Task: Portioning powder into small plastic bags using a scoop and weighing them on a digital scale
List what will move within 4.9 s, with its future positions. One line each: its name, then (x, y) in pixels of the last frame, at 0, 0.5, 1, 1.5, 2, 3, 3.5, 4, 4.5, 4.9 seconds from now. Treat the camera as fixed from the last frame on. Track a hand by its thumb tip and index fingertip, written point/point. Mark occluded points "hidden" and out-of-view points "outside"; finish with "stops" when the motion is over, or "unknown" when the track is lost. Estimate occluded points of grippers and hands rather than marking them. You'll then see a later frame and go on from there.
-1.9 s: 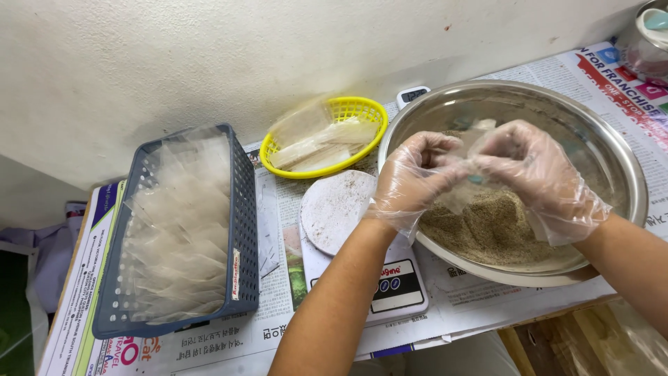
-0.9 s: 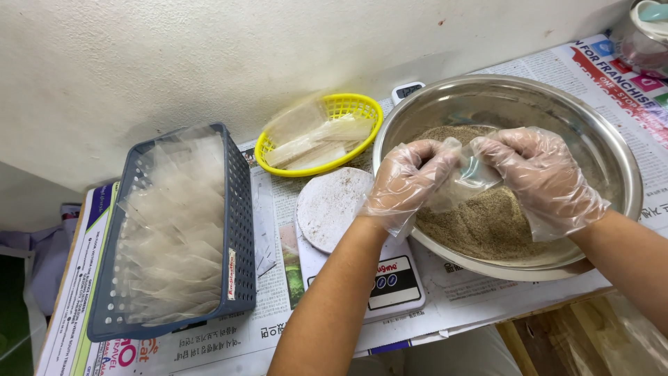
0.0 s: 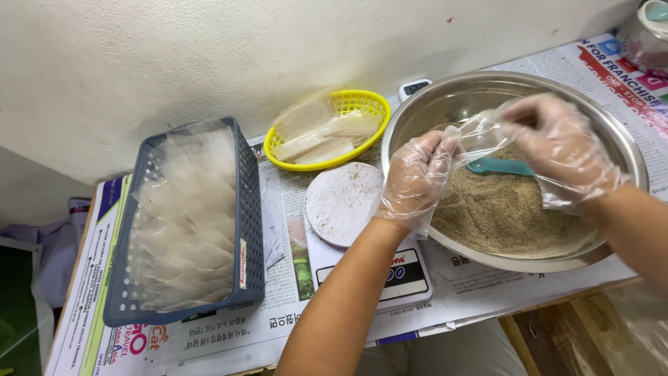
small clear plastic bag: (478, 138) (483, 148) (474, 141) (478, 144) (479, 147) (474, 163) (480, 165) (455, 136) (337, 163) (351, 201)
teal plastic measuring scoop: (506, 167) (506, 168) (498, 151) (539, 122) (537, 123) (483, 141) (512, 172) (505, 179) stops
left hand: (453, 142)/(460, 161) (462, 145)/(476, 154) (449, 142)/(460, 151) (450, 152)/(464, 159) (451, 151)/(463, 160) (463, 157)/(477, 134) (477, 167)/(471, 131) (474, 156)/(455, 114) (325, 165)/(318, 145) (297, 185)/(305, 172)
right hand: (503, 137)/(499, 124) (519, 178)/(496, 152) (504, 162)/(493, 148) (550, 138)/(527, 110) (555, 137)/(523, 113) (526, 134)/(485, 112) (517, 190)/(499, 147) (473, 132)/(474, 142) (354, 145)/(346, 134) (361, 178)/(358, 151)

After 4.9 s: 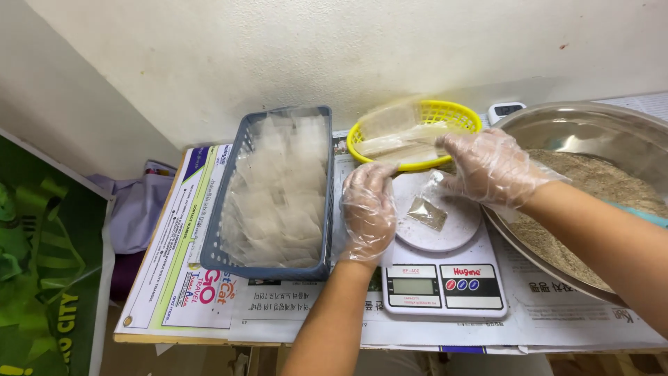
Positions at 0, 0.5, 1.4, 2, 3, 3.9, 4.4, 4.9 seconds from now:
small clear plastic bag: (431, 202) (431, 202) (439, 182) (277, 190) (298, 206) hidden hidden hidden
small clear plastic bag: hidden hidden hidden hidden hidden hidden (417, 120) (524, 156)
left hand: (384, 178)/(396, 167) (420, 216)/(407, 212) (421, 210)/(417, 206) (403, 198)/(398, 188) (394, 200)/(389, 186) (404, 198)/(403, 185) (408, 200)/(407, 187) (483, 201)/(463, 171)
right hand: (440, 184)/(441, 159) (434, 178)/(458, 175) (454, 158)/(459, 163) (298, 160)/(306, 176) (314, 188)/(389, 168) (440, 143)/(424, 137) (427, 125)/(423, 122) (534, 170)/(539, 165)

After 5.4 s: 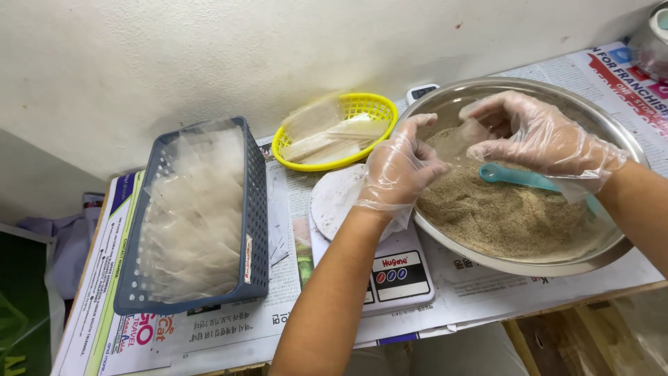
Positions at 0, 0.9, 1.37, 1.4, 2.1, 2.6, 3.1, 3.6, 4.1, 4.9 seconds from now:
small clear plastic bag: (459, 144) (457, 146) (462, 157) (463, 157) (464, 160) (466, 158) (475, 149) (472, 147) (469, 148) (472, 154)
teal plastic measuring scoop: (522, 179) (522, 179) (522, 179) (522, 179) (522, 179) (522, 179) (524, 179) (517, 125) (508, 157) (531, 135)
left hand: (447, 168)/(435, 118) (463, 160)/(453, 124) (487, 162)/(461, 143) (482, 162)/(460, 143) (464, 159)/(456, 156) (463, 161)/(457, 153) (462, 153)/(449, 155) (455, 149)/(445, 151) (455, 152)/(446, 154) (455, 154)/(446, 159)
right hand: (473, 153)/(466, 119) (467, 150)/(473, 148) (478, 145)/(470, 140) (477, 145)/(468, 142) (477, 146)/(471, 151) (478, 141)/(471, 146) (547, 192)/(555, 184) (532, 127)/(511, 121) (520, 175)/(491, 153) (549, 151)/(512, 129)

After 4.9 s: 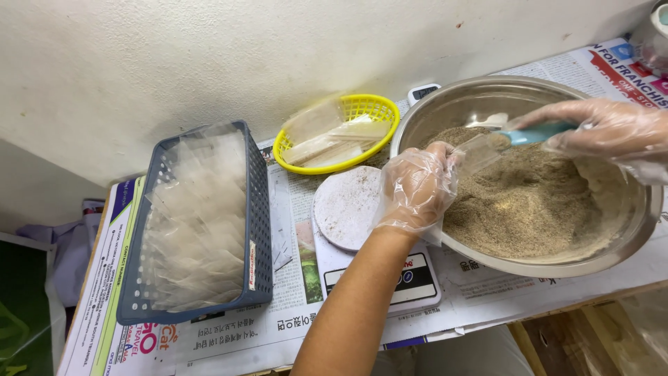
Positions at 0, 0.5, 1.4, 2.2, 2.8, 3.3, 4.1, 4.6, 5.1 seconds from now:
small clear plastic bag: (475, 155) (479, 155) (479, 156) (474, 177) (473, 180) (472, 180) (512, 157) (506, 152) (507, 148)
teal plastic measuring scoop: (534, 134) (538, 119) (536, 127) (487, 140) (530, 125) (542, 170) stops
left hand: (457, 155)/(448, 160) (463, 157)/(446, 160) (465, 159)/(448, 159) (470, 163)/(463, 149) (462, 169)/(461, 154) (461, 170)/(461, 148) (497, 188)/(493, 160) (494, 183)/(495, 154) (517, 183)/(501, 161)
right hand: (553, 150)/(514, 128) (561, 130)/(521, 114) (564, 133)/(514, 127) (528, 125)/(486, 121) (555, 139)/(519, 120) (492, 166)/(492, 147) (545, 143)/(533, 143) (536, 143)/(520, 137) (533, 135)/(525, 133)

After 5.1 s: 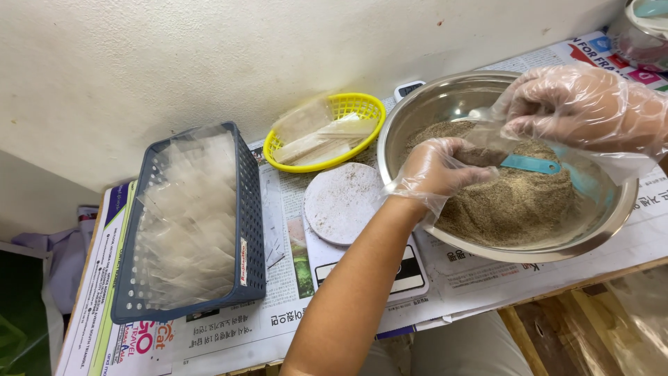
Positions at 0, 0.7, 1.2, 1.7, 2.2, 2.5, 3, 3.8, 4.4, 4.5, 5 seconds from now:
small clear plastic bag: (486, 144) (490, 140) (490, 134) (443, 147) (341, 192) (351, 209) (351, 209) (350, 195) (160, 171) (124, 190) (147, 211)
left hand: (497, 178)/(483, 157) (514, 170)/(518, 143) (496, 167)/(497, 143) (439, 161)/(428, 129) (281, 183)/(281, 169) (309, 204)/(303, 183) (336, 224)/(301, 179) (354, 220)/(331, 189) (330, 208)/(306, 180) (329, 207)/(304, 184) (337, 204)/(315, 205)
right hand: (510, 131)/(504, 129) (476, 110)/(469, 111) (481, 107)/(471, 108) (452, 124)/(433, 100) (350, 177)/(338, 166) (356, 180)/(354, 154) (357, 178)/(377, 166) (364, 178)/(375, 166) (227, 121)/(224, 125) (198, 146)/(185, 148) (198, 171)/(187, 183)

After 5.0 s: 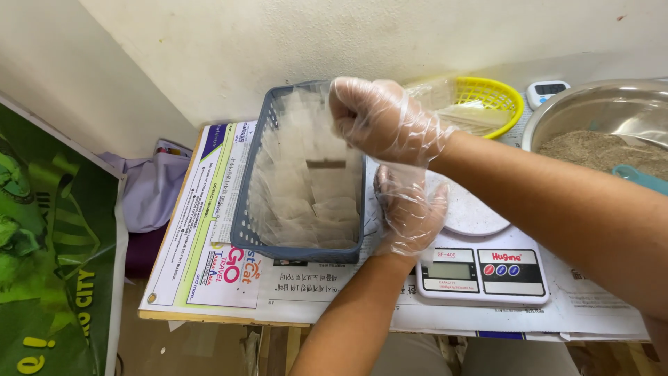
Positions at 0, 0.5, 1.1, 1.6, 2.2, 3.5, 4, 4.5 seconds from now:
small clear plastic bag: hidden hidden hidden hidden (439, 102) (595, 147) (603, 154) (565, 160)
left hand: (450, 188)/(424, 184) (450, 189)/(425, 180) (442, 188)/(428, 162) (443, 191)/(435, 189) (437, 188)/(434, 174) (593, 156)/(575, 130) (598, 136)/(589, 149) (534, 154)/(535, 162)
right hand: (351, 118)/(342, 126) (356, 134)/(340, 144) (346, 160)/(342, 160) (445, 103)/(458, 106) (464, 106)/(462, 109) (628, 121)/(636, 149) (633, 138)/(636, 164) (664, 200)/outside

